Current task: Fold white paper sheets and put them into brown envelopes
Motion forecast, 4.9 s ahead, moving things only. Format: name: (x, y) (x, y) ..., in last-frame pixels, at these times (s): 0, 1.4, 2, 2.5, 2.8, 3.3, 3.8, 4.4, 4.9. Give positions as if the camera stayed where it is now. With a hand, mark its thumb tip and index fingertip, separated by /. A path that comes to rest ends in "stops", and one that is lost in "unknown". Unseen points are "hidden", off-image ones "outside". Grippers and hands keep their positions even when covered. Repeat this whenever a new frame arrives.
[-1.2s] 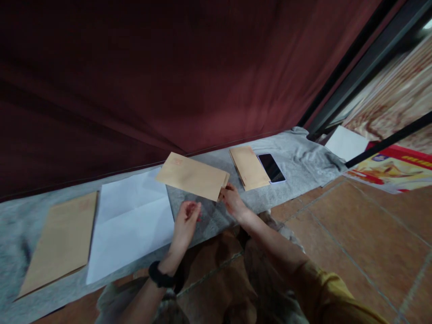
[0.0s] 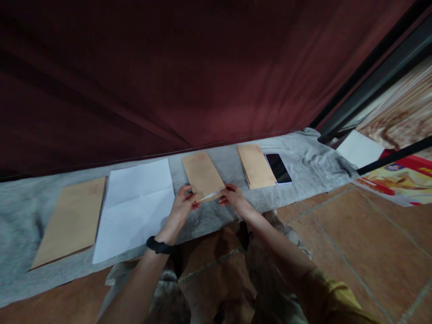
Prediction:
left hand: (201, 195)/(195, 189) (203, 207)/(206, 196) (198, 200)/(203, 195) (204, 211)/(213, 199) (218, 214)/(217, 202) (217, 214)/(213, 202) (205, 218)/(209, 201) (210, 216)/(205, 202) (212, 214)/(203, 201)
right hand: (221, 192)/(221, 191) (221, 200)/(218, 197) (221, 195)/(220, 197) (221, 194)/(221, 196) (220, 194)/(221, 196) (215, 197)/(208, 198) (206, 212)/(201, 201) (211, 209)/(209, 197) (218, 208)/(216, 194)

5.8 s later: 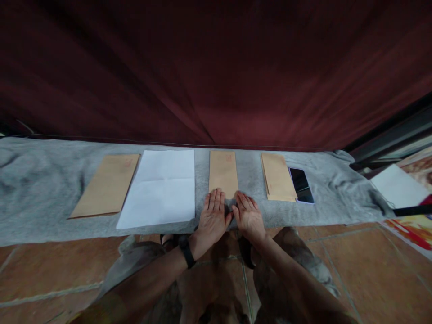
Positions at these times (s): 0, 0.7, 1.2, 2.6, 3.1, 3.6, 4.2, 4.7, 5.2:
small brown envelope: (223, 174) (223, 174) (223, 174) (223, 173) (224, 175) (225, 168) (228, 165) (227, 173) (226, 176)
left hand: (230, 213)/(224, 195) (223, 213)/(216, 196) (214, 203)/(215, 197) (216, 193)/(212, 195) (224, 196)/(220, 195) (227, 192)/(228, 194) (232, 200)/(231, 195) (223, 201)/(222, 194) (215, 201)/(214, 186)
right hand: (234, 207)/(235, 195) (227, 210)/(226, 196) (231, 209)/(233, 195) (232, 206)/(234, 195) (232, 203)/(229, 191) (246, 193)/(240, 184) (236, 193)/(237, 193) (238, 195)/(242, 197) (238, 198)/(241, 193)

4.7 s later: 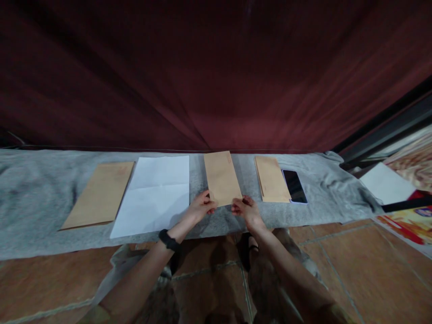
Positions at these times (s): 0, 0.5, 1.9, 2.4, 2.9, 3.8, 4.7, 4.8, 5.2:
left hand: (219, 204)/(218, 198) (212, 205)/(210, 190) (216, 215)/(225, 198) (226, 207)/(230, 195) (231, 189)/(234, 180) (224, 209)/(220, 194) (221, 226)/(221, 206) (221, 227)/(219, 206) (224, 228)/(213, 206)
right hand: (234, 198)/(237, 200) (234, 202)/(237, 196) (225, 212)/(221, 198) (224, 214)/(223, 201) (220, 213)/(221, 201) (226, 211)/(224, 198) (226, 203)/(229, 190) (228, 203)/(231, 190) (237, 201)/(239, 191)

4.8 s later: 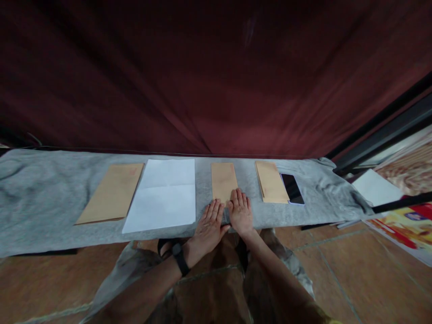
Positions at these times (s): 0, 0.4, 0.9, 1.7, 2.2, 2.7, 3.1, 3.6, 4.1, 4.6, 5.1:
small brown envelope: (224, 184) (225, 184) (225, 185) (225, 184) (226, 184) (226, 183) (226, 183) (226, 180) (221, 171) (219, 185) (222, 185)
left hand: (225, 225)/(223, 205) (228, 227)/(217, 205) (232, 230)/(216, 206) (232, 227)/(217, 205) (228, 226)/(218, 204) (224, 224)/(221, 204) (227, 222)/(221, 204) (222, 210)/(222, 200) (219, 198)/(220, 197) (232, 204)/(230, 202) (234, 206)/(233, 197)
right hand: (231, 203)/(234, 191) (239, 202)/(241, 192) (243, 200)/(243, 194) (242, 201)/(242, 200) (225, 209)/(221, 198) (220, 217)/(221, 201) (229, 212)/(238, 197) (239, 199)/(238, 195) (234, 198)/(230, 192) (231, 199)/(231, 191) (237, 204)/(233, 192)

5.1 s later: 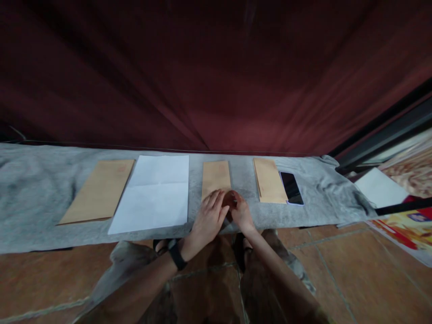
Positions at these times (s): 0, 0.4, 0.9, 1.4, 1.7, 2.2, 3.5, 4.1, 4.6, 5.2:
left hand: (227, 208)/(228, 197) (225, 210)/(221, 192) (218, 209)/(219, 193) (215, 208)/(215, 193) (214, 206)/(211, 192) (214, 205)/(212, 189) (243, 200)/(245, 200) (262, 189)/(257, 188) (260, 192)/(255, 191) (261, 194)/(256, 194)
right hand: (232, 203)/(228, 191) (232, 202)/(228, 193) (224, 202)/(219, 192) (220, 208)/(220, 195) (224, 207)/(223, 193) (236, 200)/(236, 190) (274, 216)/(265, 205) (280, 206)/(274, 195) (284, 207)/(278, 195) (279, 209)/(271, 197)

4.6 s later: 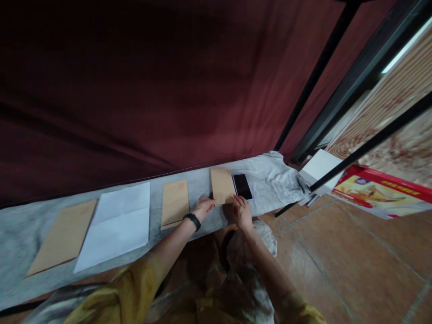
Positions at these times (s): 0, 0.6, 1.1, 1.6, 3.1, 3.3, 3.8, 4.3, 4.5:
left hand: (217, 199)/(214, 199) (218, 201)/(216, 201) (218, 203)/(215, 203) (218, 201)/(214, 199) (176, 243)/(178, 227) (177, 243)/(177, 227) (168, 234)/(172, 229) (167, 225)/(168, 223) (168, 224)/(170, 224)
right hand: (235, 207)/(230, 198) (233, 210)/(225, 201) (232, 209)/(225, 201) (230, 207)/(225, 199) (176, 244)/(173, 230) (179, 243)/(177, 228) (182, 238)/(182, 225) (183, 236)/(181, 225) (184, 233)/(180, 224)

